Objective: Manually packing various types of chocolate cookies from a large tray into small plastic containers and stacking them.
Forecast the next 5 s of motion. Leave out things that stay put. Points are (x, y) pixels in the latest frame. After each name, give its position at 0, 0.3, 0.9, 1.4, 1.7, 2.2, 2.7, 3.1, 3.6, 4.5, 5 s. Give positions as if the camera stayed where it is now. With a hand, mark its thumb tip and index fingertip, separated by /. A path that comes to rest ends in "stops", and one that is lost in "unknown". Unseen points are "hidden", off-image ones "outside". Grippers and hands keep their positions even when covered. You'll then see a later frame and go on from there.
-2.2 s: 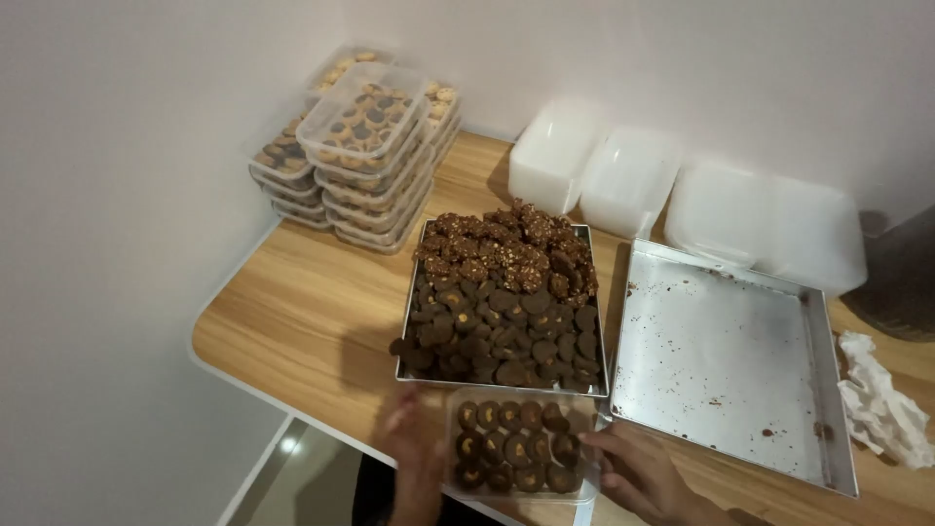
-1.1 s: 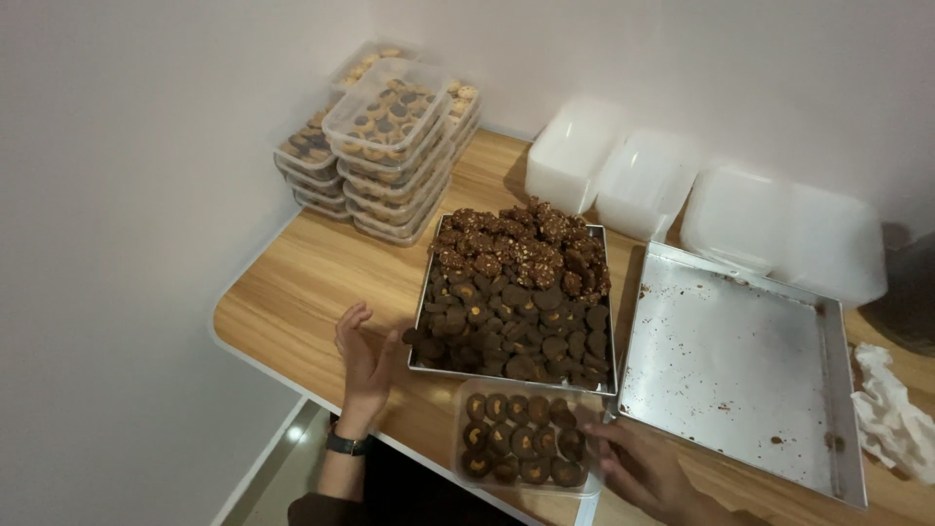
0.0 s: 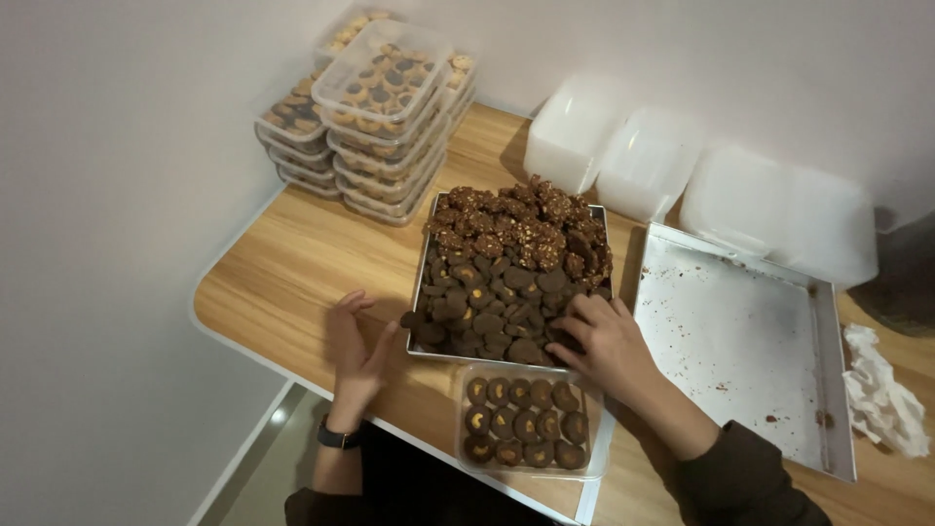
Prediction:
right hand: (551, 347)/(560, 331) (566, 322)/(573, 318) (574, 328)/(577, 326) (562, 342)/(562, 329) (565, 347)/(558, 328) (572, 358)/(565, 339) (578, 366)/(567, 347) (578, 367)/(570, 347) (574, 364)/(577, 346) (571, 358)/(575, 343) (602, 335)/(604, 327)

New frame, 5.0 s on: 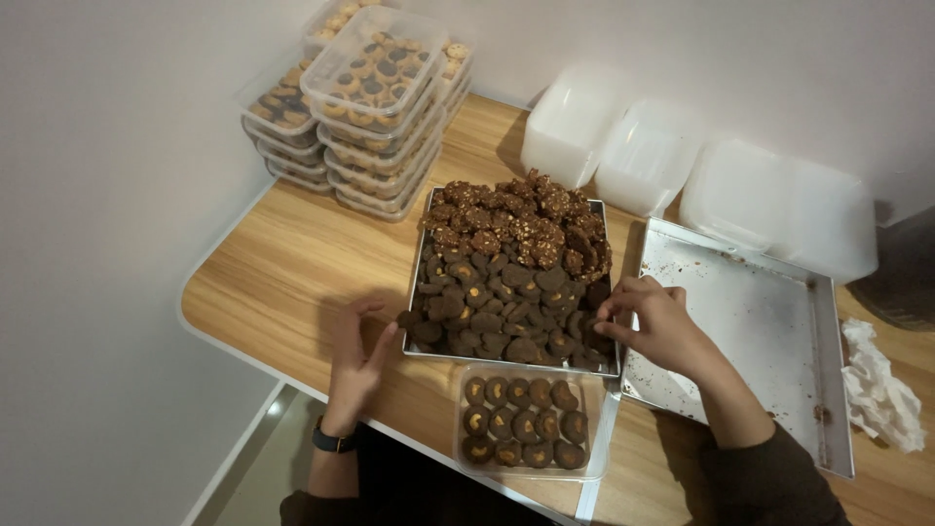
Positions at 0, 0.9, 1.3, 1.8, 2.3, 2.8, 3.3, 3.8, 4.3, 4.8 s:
round chocolate cookie with cashew: hidden (596, 329) (595, 327) (501, 388) (480, 385) (475, 385) stops
left hand: (392, 326)/(380, 303) (393, 327)/(381, 305) (392, 325)/(380, 304) (396, 326)/(384, 301) (397, 326)/(385, 301) (397, 332)/(388, 306) (374, 285)/(375, 255) (399, 238)/(393, 254) (399, 233)/(401, 245) (394, 228)/(396, 241)
right hand: (601, 333)/(603, 324) (598, 346)/(612, 331) (594, 344)/(611, 329) (506, 411)/(501, 379) (489, 391)/(483, 374) (491, 401)/(477, 380) (598, 375)/(593, 353) (688, 465)/(700, 446) (579, 354)/(585, 340) (557, 362)/(570, 345)

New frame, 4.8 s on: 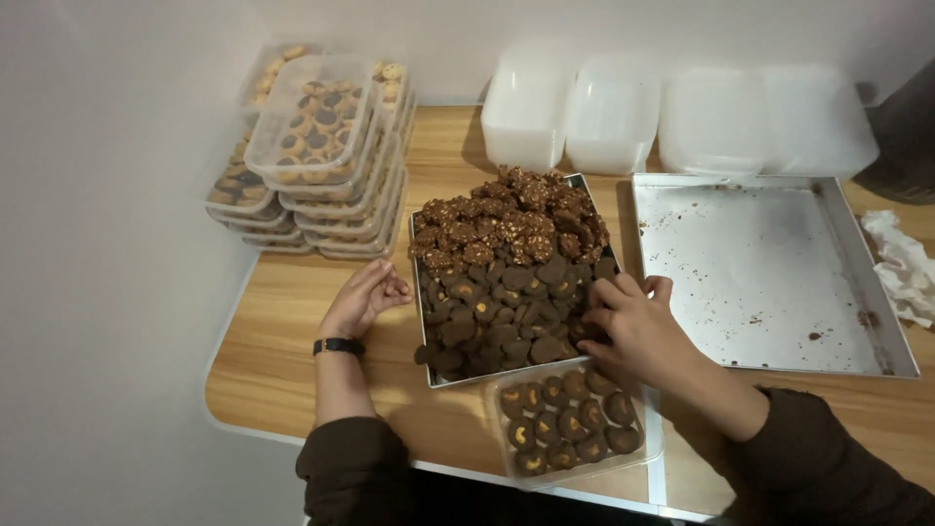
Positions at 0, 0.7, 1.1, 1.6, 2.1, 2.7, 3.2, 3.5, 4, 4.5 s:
round chocolate cookie with cashew: (580, 330) (542, 393) stops
right hand: (588, 346)/(595, 325) (547, 411)/(536, 380) (551, 409)/(540, 381) (546, 408)/(540, 387) (545, 415)/(534, 386) (569, 315)/(569, 290) (548, 283)/(565, 263) (565, 269)/(575, 264) (580, 279)/(589, 274) (573, 295)/(574, 265)

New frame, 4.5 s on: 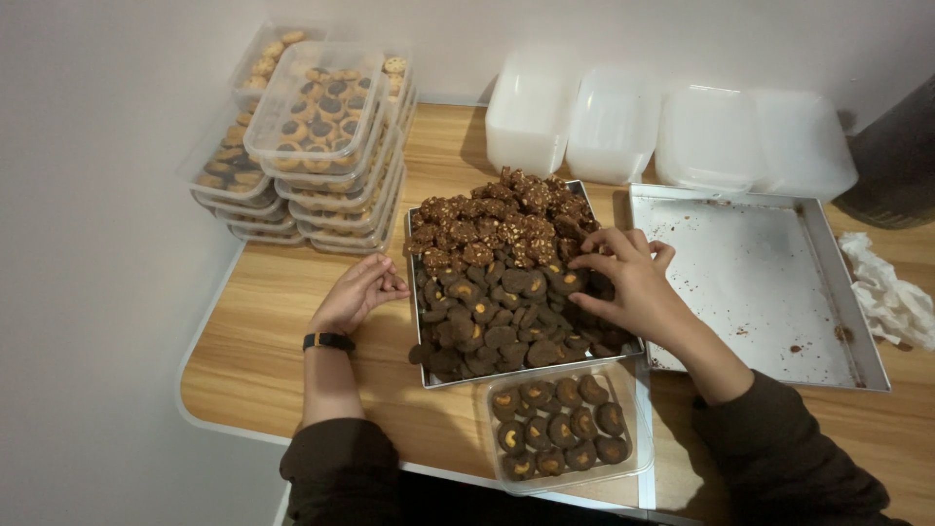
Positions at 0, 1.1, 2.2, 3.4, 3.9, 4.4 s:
round chocolate cookie with cashew: (568, 281) (574, 289) (561, 386) stops
right hand: (574, 301)/(576, 271) (575, 303)/(576, 283) (570, 398)/(572, 389) (569, 388)/(581, 390) (578, 373)/(576, 358) (569, 305)/(572, 278)

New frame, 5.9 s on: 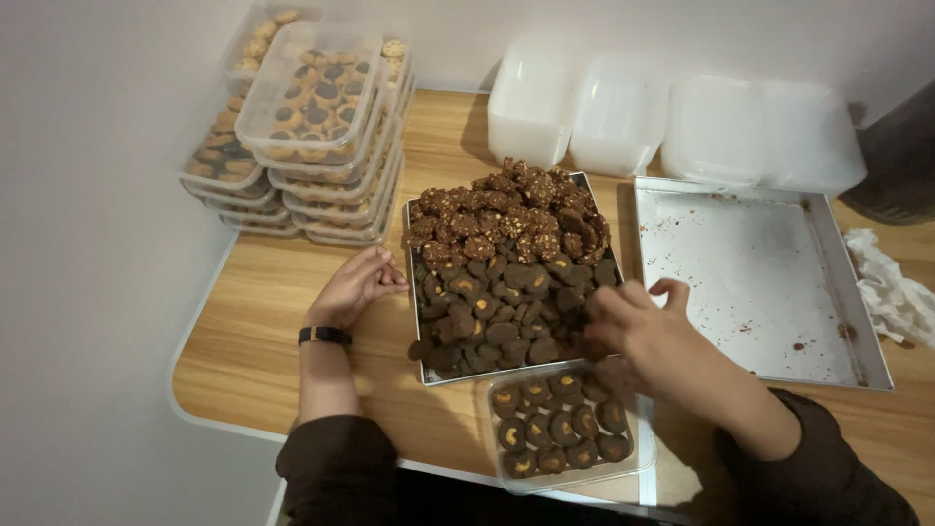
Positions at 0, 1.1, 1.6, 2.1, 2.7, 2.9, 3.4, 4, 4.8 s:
round chocolate cookie with cashew: (589, 345) (592, 376) stops
right hand: (617, 369)/(611, 347) (603, 387)/(601, 388) (608, 385)/(611, 392) (604, 378)/(607, 388) (646, 366)/(632, 342) (655, 329)/(661, 329) (620, 314)/(627, 296) (630, 317)/(623, 289) (627, 319)/(632, 287)

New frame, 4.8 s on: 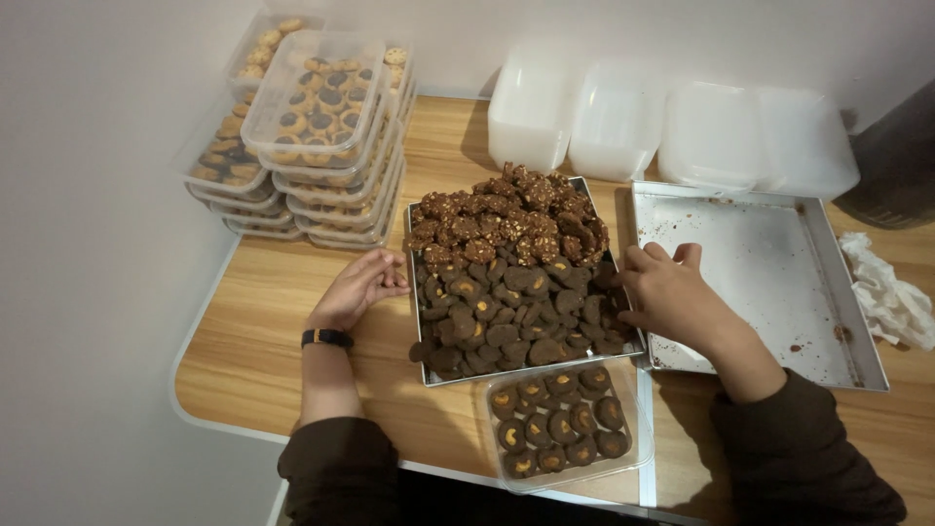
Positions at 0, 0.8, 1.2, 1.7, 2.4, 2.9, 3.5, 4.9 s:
round chocolate cookie with cashew: hidden hidden hidden hidden (594, 277) (595, 280) (589, 271) (513, 424)
right hand: (623, 320)/(628, 288) (591, 310)/(606, 293) (599, 298)/(601, 278) (594, 292)/(602, 279) (611, 291)/(605, 272) (600, 296)/(604, 279) (597, 278)/(602, 269) (524, 441)/(513, 413)

